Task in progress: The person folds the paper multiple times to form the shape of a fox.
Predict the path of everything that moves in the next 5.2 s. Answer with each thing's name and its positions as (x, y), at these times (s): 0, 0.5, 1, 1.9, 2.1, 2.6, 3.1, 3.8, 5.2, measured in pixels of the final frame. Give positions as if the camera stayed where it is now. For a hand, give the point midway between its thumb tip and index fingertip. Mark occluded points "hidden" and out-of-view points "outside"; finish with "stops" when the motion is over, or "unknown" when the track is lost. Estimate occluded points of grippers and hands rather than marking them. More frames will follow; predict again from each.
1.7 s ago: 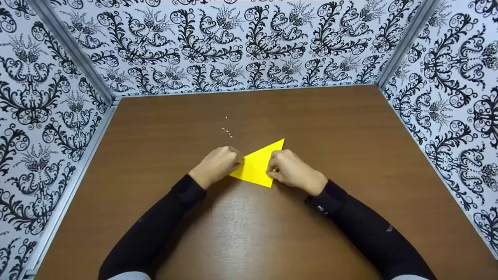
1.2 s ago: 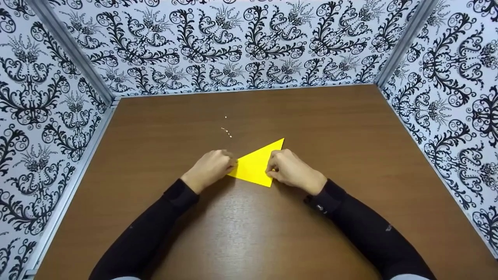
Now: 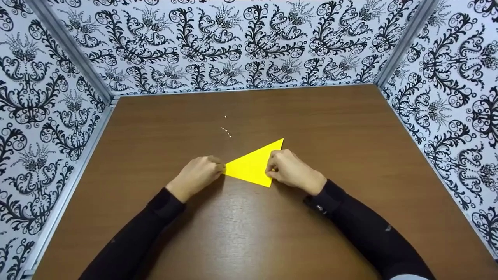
left hand: (223, 173) (220, 175) (216, 177) (208, 176) (211, 172) (238, 163) (246, 159) stops
right hand: (269, 175) (269, 175) (269, 175) (269, 175) (269, 175) (269, 175) (268, 175) (268, 175) (280, 145)

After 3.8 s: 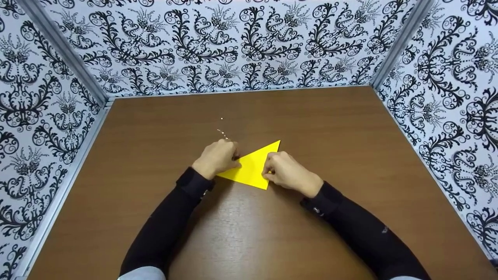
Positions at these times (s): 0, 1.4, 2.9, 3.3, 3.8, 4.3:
yellow origami paper: (252, 167) (252, 167) (251, 167) (251, 167) (252, 164) (253, 148)
left hand: (241, 164) (240, 163) (239, 162) (239, 163) (240, 154) (241, 139)
right hand: (265, 177) (276, 147) (272, 146) (272, 145) (275, 141) (278, 133)

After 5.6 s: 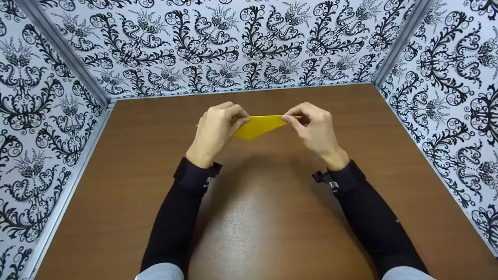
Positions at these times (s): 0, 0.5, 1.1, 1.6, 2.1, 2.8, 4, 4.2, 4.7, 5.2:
yellow origami paper: (252, 126) (253, 129) (262, 136) (263, 138) (263, 140) (264, 140) (260, 137) (261, 137) (261, 137) (253, 131)
left hand: (249, 121) (252, 123) (262, 129) (264, 130) (265, 132) (266, 133) (257, 133) (257, 132) (258, 132) (249, 126)
right hand: (286, 120) (285, 118) (275, 125) (273, 130) (272, 133) (271, 134) (278, 132) (279, 131) (281, 131) (296, 123)

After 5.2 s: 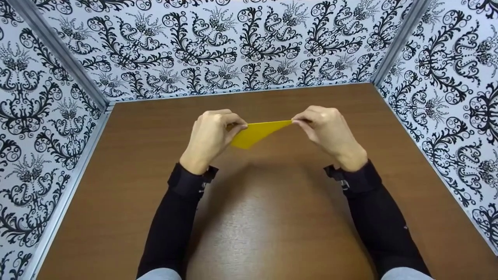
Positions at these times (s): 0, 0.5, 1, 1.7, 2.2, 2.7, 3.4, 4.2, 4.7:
yellow origami paper: (251, 133) (248, 130) (256, 133) (262, 141) (265, 142) (267, 146) (266, 142) (269, 132) (278, 128)
left hand: (248, 127) (245, 126) (254, 131) (263, 136) (264, 136) (268, 138) (261, 135) (239, 124) (234, 123)
right hand: (295, 124) (304, 116) (287, 121) (274, 136) (274, 138) (273, 140) (277, 137) (289, 128) (296, 124)

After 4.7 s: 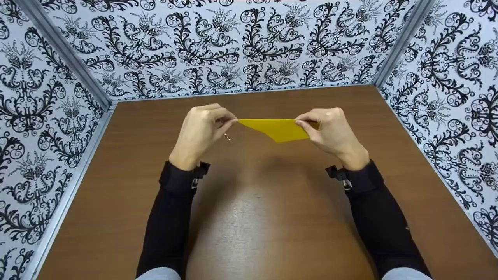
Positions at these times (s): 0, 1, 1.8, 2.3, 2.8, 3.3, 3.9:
yellow origami paper: (280, 128) (279, 134) (271, 148) (269, 146) (268, 150) (266, 159) (268, 162)
left hand: (236, 122) (241, 122) (263, 145) (257, 138) (254, 140) (251, 149) (251, 152)
right hand: (298, 125) (295, 130) (282, 142) (284, 137) (291, 133) (290, 145) (292, 147)

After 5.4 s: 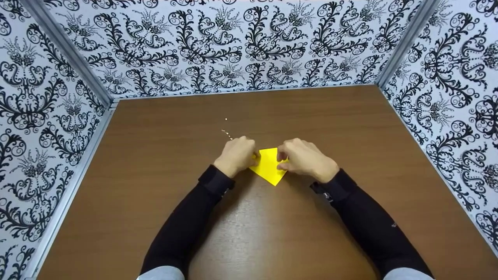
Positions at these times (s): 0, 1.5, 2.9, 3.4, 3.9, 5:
right hand: (279, 167) (277, 181) (278, 183) (277, 184) (278, 180) (272, 176)

